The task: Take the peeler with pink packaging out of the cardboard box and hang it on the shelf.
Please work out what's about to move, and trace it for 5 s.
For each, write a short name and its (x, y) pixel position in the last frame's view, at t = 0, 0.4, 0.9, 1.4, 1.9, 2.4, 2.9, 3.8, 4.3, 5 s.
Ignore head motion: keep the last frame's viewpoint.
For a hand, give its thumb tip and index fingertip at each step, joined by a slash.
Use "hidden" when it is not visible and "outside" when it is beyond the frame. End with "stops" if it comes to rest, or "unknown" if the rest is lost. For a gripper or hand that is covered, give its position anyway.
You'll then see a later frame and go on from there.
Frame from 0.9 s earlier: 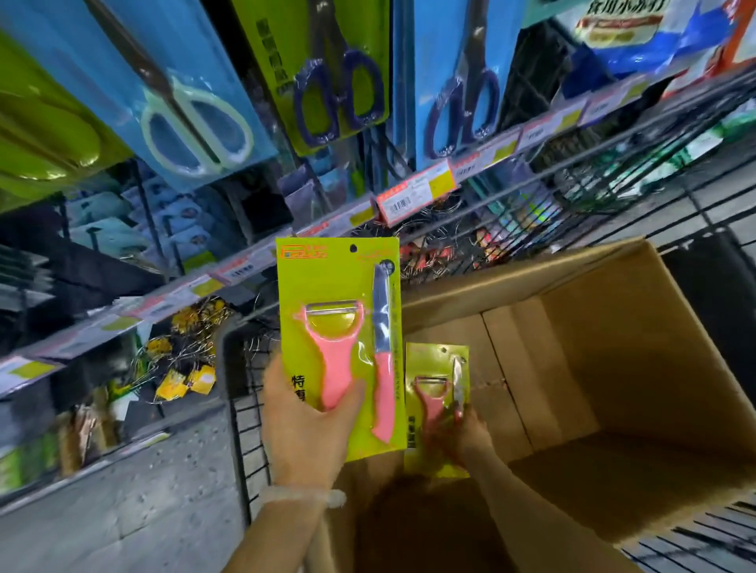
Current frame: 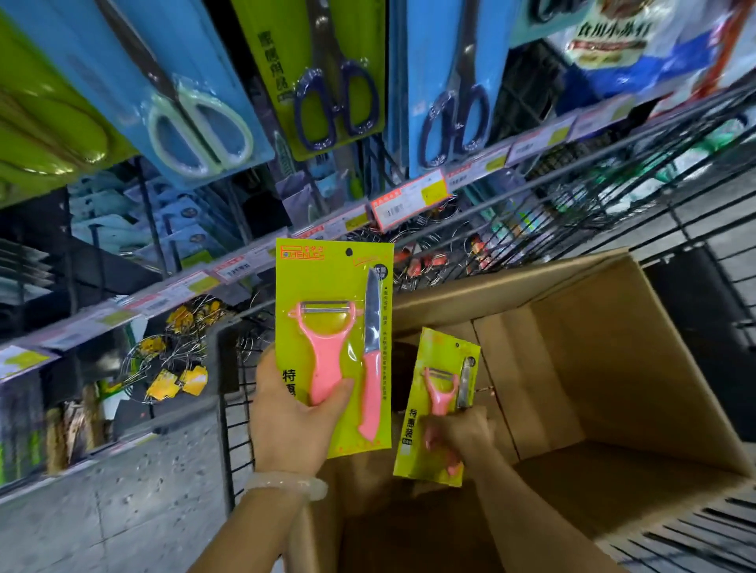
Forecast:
pink peeler and knife set on green card: (334, 345) (340, 349) (267, 398) outside hidden hidden hidden hidden hidden hidden
pink peeler and knife set on green card: (438, 405) (490, 407) (406, 406) hidden hidden hidden hidden hidden hidden hidden
left hand: (357, 380)/(302, 346) (355, 385)/(306, 347) (316, 447)/(239, 395) outside unknown
right hand: (415, 425)/(450, 427) (470, 440)/(520, 409) (358, 469)/(462, 345) unknown

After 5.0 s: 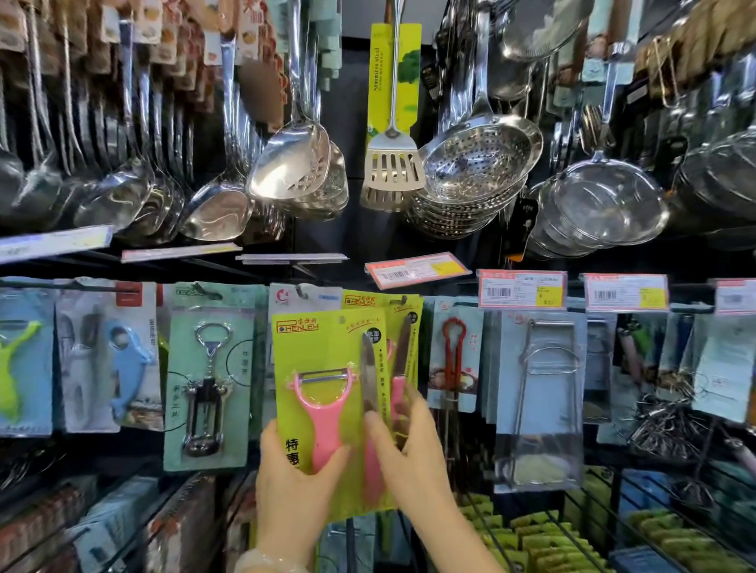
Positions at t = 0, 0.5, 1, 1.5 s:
pink peeler and knife set on green card: (333, 409) (395, 403) (392, 393) (390, 383)
left hand: (355, 447)/(305, 417) (394, 439)/(331, 375) (393, 428)/(339, 362) (394, 420)/(343, 365)
right hand: (363, 416)/(397, 375) (387, 428)/(455, 366) (384, 411)/(450, 352) (385, 401)/(443, 350)

